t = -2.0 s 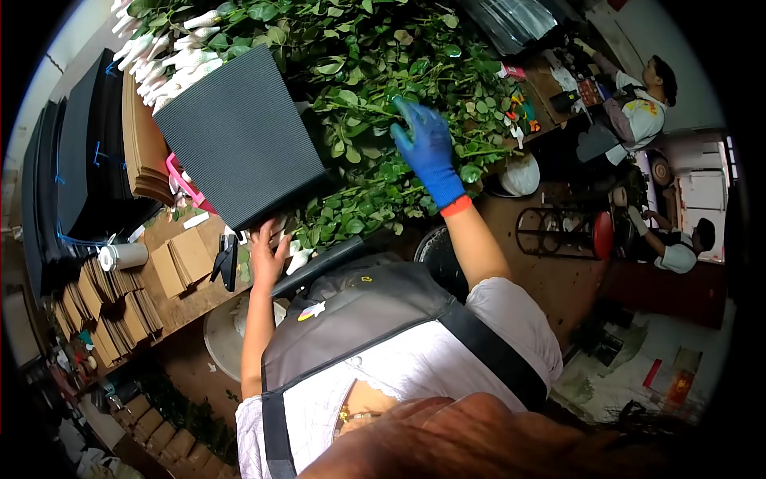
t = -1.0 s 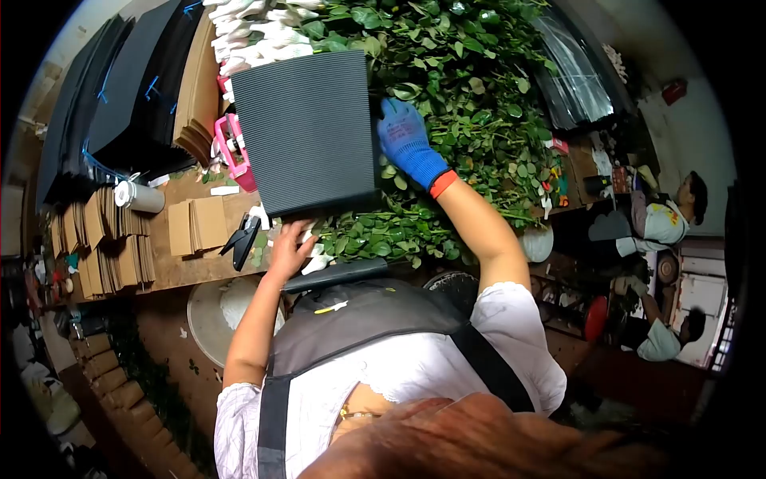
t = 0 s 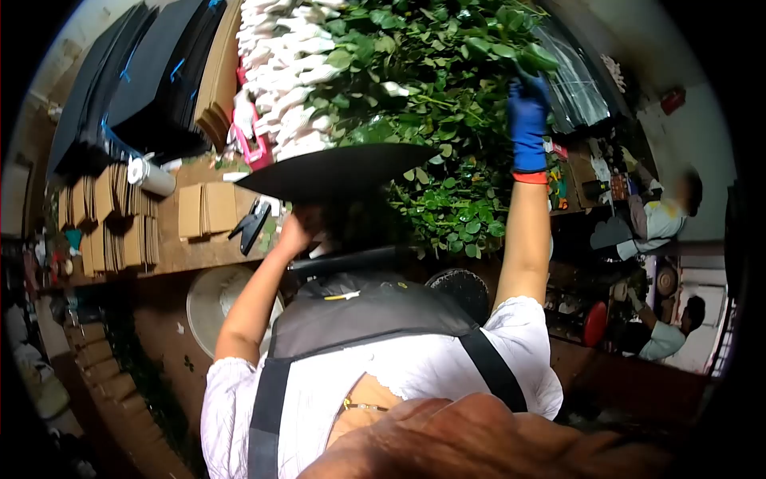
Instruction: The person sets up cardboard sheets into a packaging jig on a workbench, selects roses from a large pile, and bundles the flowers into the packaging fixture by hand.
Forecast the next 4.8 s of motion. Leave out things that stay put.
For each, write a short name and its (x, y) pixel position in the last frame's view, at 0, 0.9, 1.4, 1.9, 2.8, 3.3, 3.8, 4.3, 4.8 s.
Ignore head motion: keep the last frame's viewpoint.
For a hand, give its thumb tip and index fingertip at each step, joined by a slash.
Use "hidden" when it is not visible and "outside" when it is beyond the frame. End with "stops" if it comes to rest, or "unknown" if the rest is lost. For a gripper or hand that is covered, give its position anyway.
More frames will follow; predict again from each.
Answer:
black corrugated cardboard sheet: (335, 175) (315, 178) (304, 184) (318, 196) (346, 186) (343, 169) (320, 172) (316, 181) (323, 180)
leafy rose with white net sleeve: (445, 104) (445, 104) (457, 132) (474, 35) (382, 13) stops
leafy rose with withered bud: hidden hidden hidden hidden hidden (449, 94) (454, 104) (498, 62) (661, 195)
right hand: (509, 79)/(514, 64) (533, 119)/(537, 111) (457, 145)/(455, 121) (498, 72)/(495, 57) (442, 105)/(443, 96) (469, 107)/(470, 96) (468, 113)/(466, 99) (499, 114)/(501, 104) (670, 203)/(675, 197)

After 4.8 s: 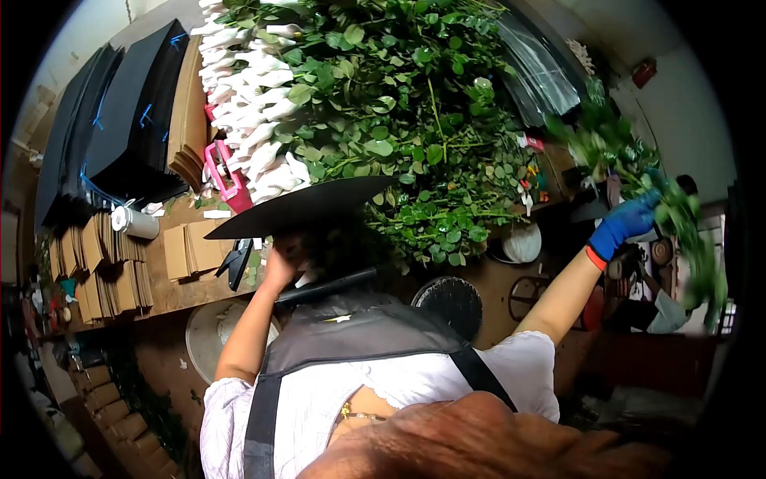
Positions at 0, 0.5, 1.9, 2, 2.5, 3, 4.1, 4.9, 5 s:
black corrugated cardboard sheet: (299, 210) (298, 209) (294, 216) (293, 215) (294, 215) (303, 220) (307, 215) (313, 194) (316, 194)
long green rose stem: (436, 105) (436, 105) (436, 105) (436, 105) (432, 18) hidden hidden hidden hidden
leafy rose with white net sleeve: hidden hidden hidden hidden hidden (389, 155) (465, 222) (363, 229) hidden
right hand: (650, 187)/(656, 179) (520, 173)/(523, 167) (551, 247)/(555, 253) (539, 199)/(547, 199) (444, 63)/(444, 52) (389, 144)/(390, 134) (510, 232)/(506, 222) (323, 237)/(321, 223) (322, 231)/(319, 217)

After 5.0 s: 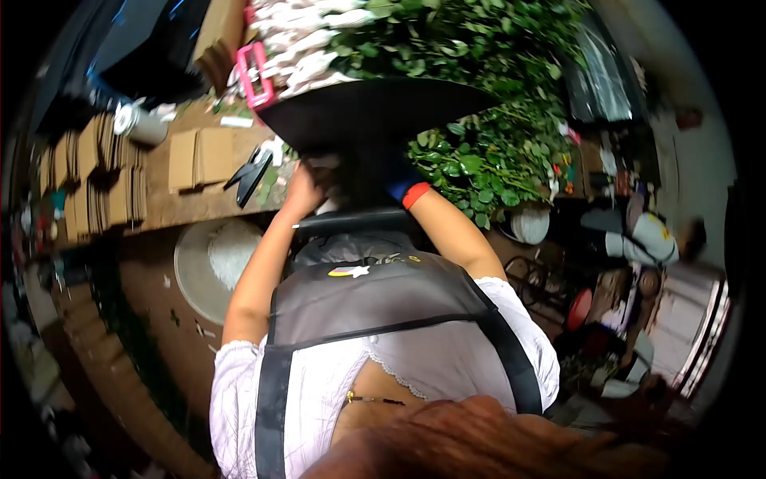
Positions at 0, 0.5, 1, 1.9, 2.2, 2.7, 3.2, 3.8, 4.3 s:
black corrugated cardboard sheet: (371, 115) (387, 120) (378, 131) (378, 131) (378, 131) (378, 131) (378, 131) (374, 131) (387, 131)
white foam net sleeve: hidden hidden (325, 188) (316, 190) (283, 219) (297, 237) (286, 241) hidden hidden
white foam net sleeve: hidden (327, 205) (327, 205) (327, 205) (327, 205) (324, 202) (285, 209) hidden hidden
left hand: (329, 176)/(320, 161) (298, 164)/(298, 173) (299, 158)/(296, 164) (321, 186)/(305, 191) (279, 185)/(277, 195) (321, 199)/(317, 205) (267, 212)/(273, 217) (324, 206)/(305, 171) (328, 212)/(314, 175)
right hand: (354, 159)/(354, 143) (348, 160)/(348, 147) (354, 160)/(356, 144) (347, 167)/(348, 154) (357, 173)/(358, 160) (340, 187)/(340, 176) (331, 199)/(327, 188) (328, 183)/(327, 171) (319, 180)/(314, 168)

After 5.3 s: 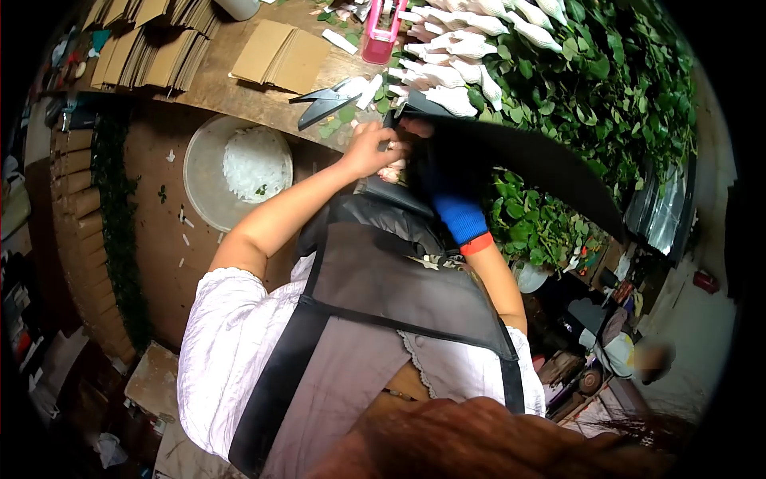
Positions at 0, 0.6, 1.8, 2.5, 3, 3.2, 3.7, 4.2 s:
bunch of peach roses: (395, 162) (394, 161) (390, 160) (392, 151) (393, 148) (394, 149) (403, 143) (435, 166)
left hand: (400, 154)/(394, 143) (403, 147)/(402, 126) (377, 133)/(379, 122) (387, 163)/(383, 126) (388, 163)/(387, 133) (389, 165)/(390, 133) (399, 154)/(403, 124) (434, 191)/(448, 150)
right hand: (424, 152)/(430, 140) (429, 150)/(430, 135) (421, 178)/(425, 153) (424, 166)/(431, 148) (402, 148)/(406, 127) (404, 149)/(408, 131) (419, 163)/(428, 146) (439, 205)/(470, 163)

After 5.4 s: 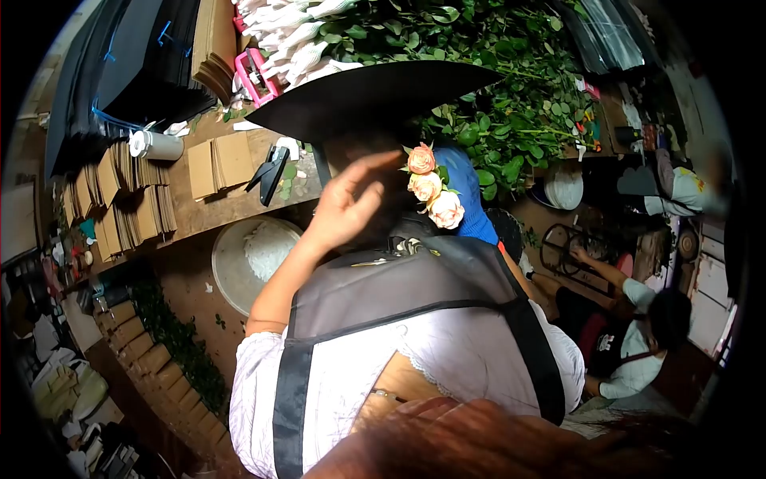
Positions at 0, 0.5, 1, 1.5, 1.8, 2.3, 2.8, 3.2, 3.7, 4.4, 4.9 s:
black corrugated cardboard sheet: (365, 102) (365, 102) (365, 102) (365, 102) (365, 102) (362, 114) (350, 112) (336, 120) (346, 123) (355, 130) (380, 134)
bunch of peach roses: (429, 187) (426, 191) (403, 180) (364, 171) (391, 164) (503, 188) (713, 225) hidden (365, 37) hidden outside
left hand: (378, 190)/(391, 155) (370, 169)/(374, 140) (363, 163)/(366, 145) (338, 169)/(346, 154) (343, 176)/(349, 167) (351, 191)/(343, 178) (350, 192)/(348, 175) (349, 193)/(345, 178) (347, 193)/(346, 175) (348, 192)/(335, 188) (350, 188)/(342, 186)
right hand: (416, 183)/(418, 159) (415, 186)/(415, 169) (391, 170)/(388, 157) (365, 177)/(364, 155) (380, 158)/(377, 147) (482, 136)/(466, 137) unknown

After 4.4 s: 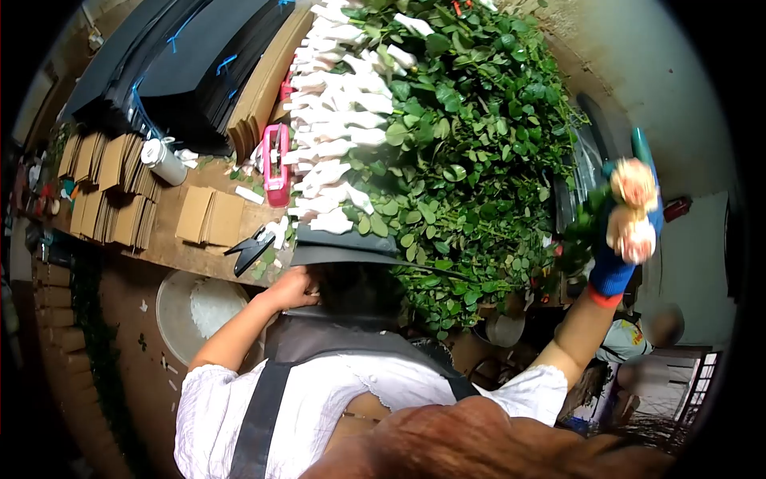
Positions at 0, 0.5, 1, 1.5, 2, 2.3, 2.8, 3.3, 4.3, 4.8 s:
black corrugated cardboard sheet: (345, 257) (353, 262) (355, 268) (348, 293) (346, 301) (358, 305) (350, 296) (358, 268) stops
bunch of peach roses: (628, 210) (352, 56) (352, 56) (352, 56) (352, 56) (352, 56) (352, 56) (352, 56) (352, 56) hidden
leafy rose with white net sleeve: (395, 225) (395, 225) (395, 225) (380, 221) (469, 290) hidden hidden hidden hidden hidden
leafy rose with white net sleeve: hidden hidden hidden hidden hidden (410, 226) (418, 212) (457, 186) (392, 290) hidden
left hand: (316, 299)/(306, 292) (318, 296)/(312, 291) (323, 294)/(330, 276) (324, 285)/(328, 271) (321, 285)/(324, 269) (326, 288)/(327, 274) (323, 288)/(324, 271) (313, 297)/(313, 288) (317, 279)/(318, 268) (316, 272)/(317, 270)
right hand: (640, 195)/(619, 160) (420, 101)/(422, 71) (451, 168)/(447, 151) (330, 229)/(344, 212) (464, 277)/(462, 278) (454, 237)/(457, 221) (453, 212)/(452, 201) (498, 229)/(504, 216) (423, 287)/(418, 278) (437, 220)/(440, 207)

